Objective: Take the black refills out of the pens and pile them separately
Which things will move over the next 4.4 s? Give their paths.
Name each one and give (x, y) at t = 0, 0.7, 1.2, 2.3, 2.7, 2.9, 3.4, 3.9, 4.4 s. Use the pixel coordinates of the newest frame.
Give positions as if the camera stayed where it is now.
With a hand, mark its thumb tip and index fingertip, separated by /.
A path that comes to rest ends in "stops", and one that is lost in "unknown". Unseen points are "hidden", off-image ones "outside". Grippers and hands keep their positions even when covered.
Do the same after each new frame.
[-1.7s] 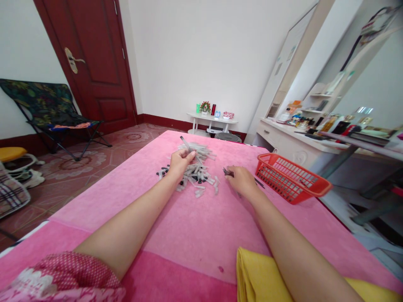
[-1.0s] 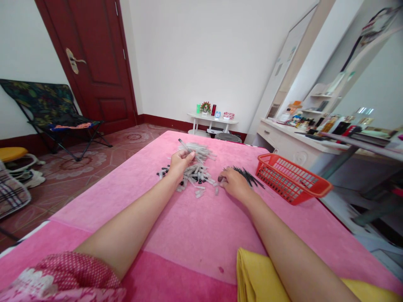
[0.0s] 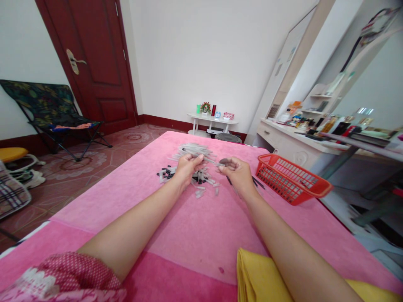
translucent pen with black end: (194, 155) (196, 156) (206, 164) (208, 165) (207, 163) (214, 163) (286, 161) hidden hidden
left hand: (206, 156)/(202, 158) (207, 157)/(203, 158) (210, 161)/(205, 162) (211, 161)/(205, 161) (215, 164)/(208, 163) (219, 167)/(215, 164) (197, 156)/(197, 154) (180, 159)/(182, 156) (179, 165)/(183, 164)
right hand: (219, 168)/(221, 163) (218, 167)/(220, 163) (221, 166)/(221, 164) (221, 168)/(220, 169) (218, 170)/(219, 176) (226, 164)/(225, 169) (287, 159)/(290, 157) (232, 170)/(228, 170) (228, 174)/(225, 173)

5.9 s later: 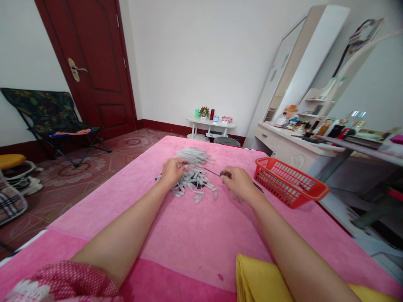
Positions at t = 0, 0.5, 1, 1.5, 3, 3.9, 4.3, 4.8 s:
translucent pen barrel: (188, 165) (189, 165) (195, 172) (201, 174) (187, 159) (203, 169) (207, 170) (207, 172)
small clear pen tip: hidden hidden hidden hidden (204, 183) (217, 169) (216, 170) (215, 172)
left hand: (187, 166)/(190, 163) (192, 167)/(195, 164) (194, 172)/(200, 170) (202, 175)/(207, 173) (194, 160)/(193, 157) (203, 171)/(206, 168) (204, 172)/(208, 169) (205, 174)/(209, 171)
right hand: (224, 177)/(222, 178) (223, 176)/(220, 176) (225, 174)/(221, 174) (222, 174)/(220, 174) (207, 186)/(202, 185) (220, 170)/(216, 168) (219, 172)/(216, 169) (218, 173)/(215, 172)

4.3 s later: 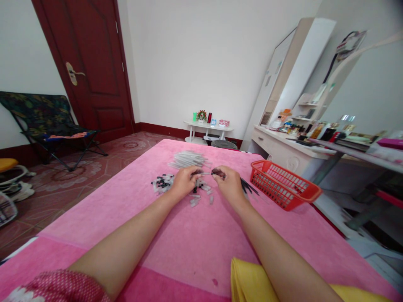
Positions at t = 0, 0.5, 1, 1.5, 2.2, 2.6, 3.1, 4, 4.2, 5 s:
left hand: (200, 176)/(204, 172) (201, 177)/(205, 174) (201, 177)/(206, 174) (201, 178)/(207, 175) (201, 178)/(206, 175) (201, 178)/(207, 175) (201, 179)/(208, 176) (193, 170)/(198, 169) (174, 169)/(179, 167) (170, 178)/(173, 175)
right hand: (215, 175)/(212, 173) (214, 176)/(211, 176) (214, 175)/(214, 180) (213, 175)/(214, 180) (213, 176)/(214, 182) (214, 177)/(214, 183) (213, 176)/(214, 184) (215, 178)/(213, 181) (216, 178)/(214, 181) (214, 178)/(212, 178)

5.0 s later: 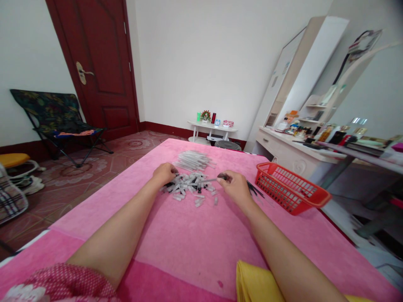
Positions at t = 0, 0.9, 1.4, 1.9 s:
translucent pen barrel: (211, 180) (197, 157) (195, 162) (193, 161)
translucent pen cap: (216, 200) (216, 200) (220, 177) (219, 177)
left hand: (175, 177)/(178, 175) (203, 165)/(201, 163) (201, 163)/(199, 165) (202, 163)/(198, 166)
right hand: (220, 179)/(217, 179) (220, 200)/(212, 199) (219, 179)/(216, 176) (218, 178)/(216, 176)

